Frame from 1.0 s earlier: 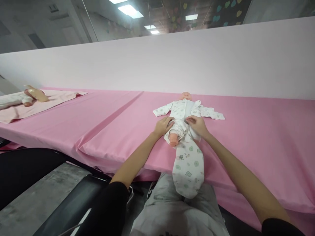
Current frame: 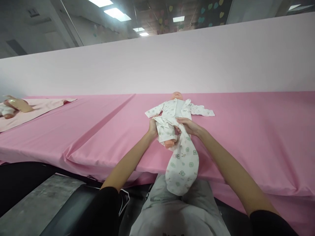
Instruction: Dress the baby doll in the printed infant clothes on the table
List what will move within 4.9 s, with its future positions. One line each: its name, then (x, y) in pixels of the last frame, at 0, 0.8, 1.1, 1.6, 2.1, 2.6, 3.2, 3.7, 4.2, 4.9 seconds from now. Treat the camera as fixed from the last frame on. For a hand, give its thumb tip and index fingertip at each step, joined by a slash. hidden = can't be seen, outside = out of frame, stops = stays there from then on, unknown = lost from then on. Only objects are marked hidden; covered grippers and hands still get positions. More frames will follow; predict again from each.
printed baby pants: (180, 153) (181, 155) (181, 153) (181, 149) (182, 145) (182, 139) (180, 137) (179, 134) (178, 132) (174, 130)
right hand: (176, 121)/(175, 122) (176, 119)/(175, 118) (176, 124)/(174, 115) (177, 117)/(176, 118) (173, 124)/(172, 118) (178, 117)/(177, 116) (177, 118)/(176, 116) (175, 123)/(172, 118) (176, 119)/(174, 116) (175, 119)/(172, 114)

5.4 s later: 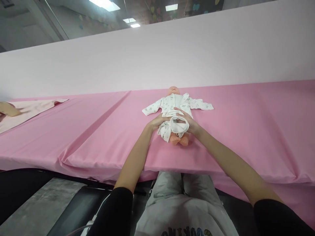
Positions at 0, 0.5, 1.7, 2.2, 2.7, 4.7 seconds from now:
left hand: (175, 119)/(176, 113) (175, 119)/(175, 114) (175, 120)/(177, 118) (175, 119)/(175, 119) (173, 119)/(174, 119) (176, 127)/(170, 126)
right hand: (175, 114)/(174, 108) (175, 120)/(172, 110) (181, 120)/(180, 114) (186, 132)/(191, 134) (185, 109)/(184, 113) (185, 114)/(189, 114)

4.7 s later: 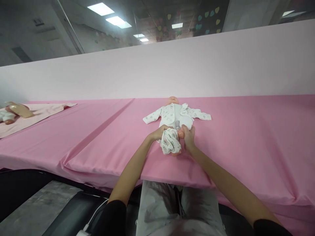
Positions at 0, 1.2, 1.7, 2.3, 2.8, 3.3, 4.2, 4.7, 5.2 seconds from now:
left hand: (173, 137)/(168, 136) (176, 130)/(177, 129) (174, 130)/(175, 131) (174, 131)/(176, 129) (173, 129)/(175, 127) (174, 131)/(177, 126) (170, 132)/(172, 129) (169, 125)/(172, 128) (170, 127)/(174, 118)
right hand: (183, 125)/(187, 125) (180, 128)/(183, 123) (178, 136)/(177, 127) (171, 137)/(176, 126) (176, 135)/(176, 124) (175, 135)/(175, 126) (175, 132)/(173, 126) (179, 131)/(176, 124) (182, 130)/(182, 123)

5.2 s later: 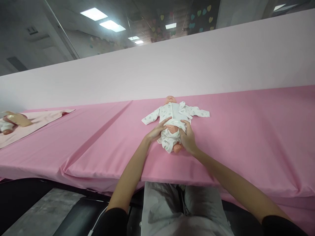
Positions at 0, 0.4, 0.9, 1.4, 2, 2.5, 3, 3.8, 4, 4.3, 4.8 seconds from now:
left hand: (169, 127)/(172, 118) (171, 133)/(172, 117) (172, 132)/(172, 118) (173, 132)/(173, 120) (173, 132)/(173, 119) (173, 132)/(174, 121) (173, 130)/(168, 130) stops

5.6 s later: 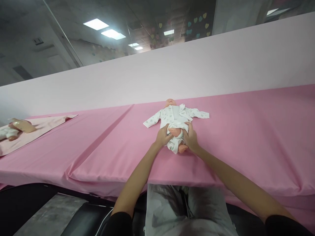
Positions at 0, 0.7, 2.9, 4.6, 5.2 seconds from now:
printed baby pants: (176, 140) (177, 139) (183, 144) stops
left hand: (175, 132)/(170, 132) (172, 132)/(170, 125) (206, 146)/(197, 142) (145, 114)/(141, 110) (178, 132)/(178, 133)
right hand: (184, 129)/(183, 124) (184, 129)/(184, 125) (192, 128)/(196, 132) unknown

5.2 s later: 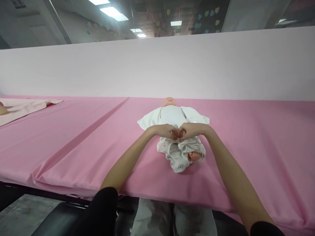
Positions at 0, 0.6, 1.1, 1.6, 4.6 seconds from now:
printed baby pants: (181, 151) (180, 151) (180, 147) (181, 148) (168, 141)
left hand: (176, 139)/(175, 140) (176, 136)/(169, 132) (177, 128)/(169, 124) unknown
right hand: (180, 143)/(178, 140) (180, 135)/(181, 131) (178, 124)/(186, 129) (184, 131)/(191, 131) (185, 121)/(185, 121)

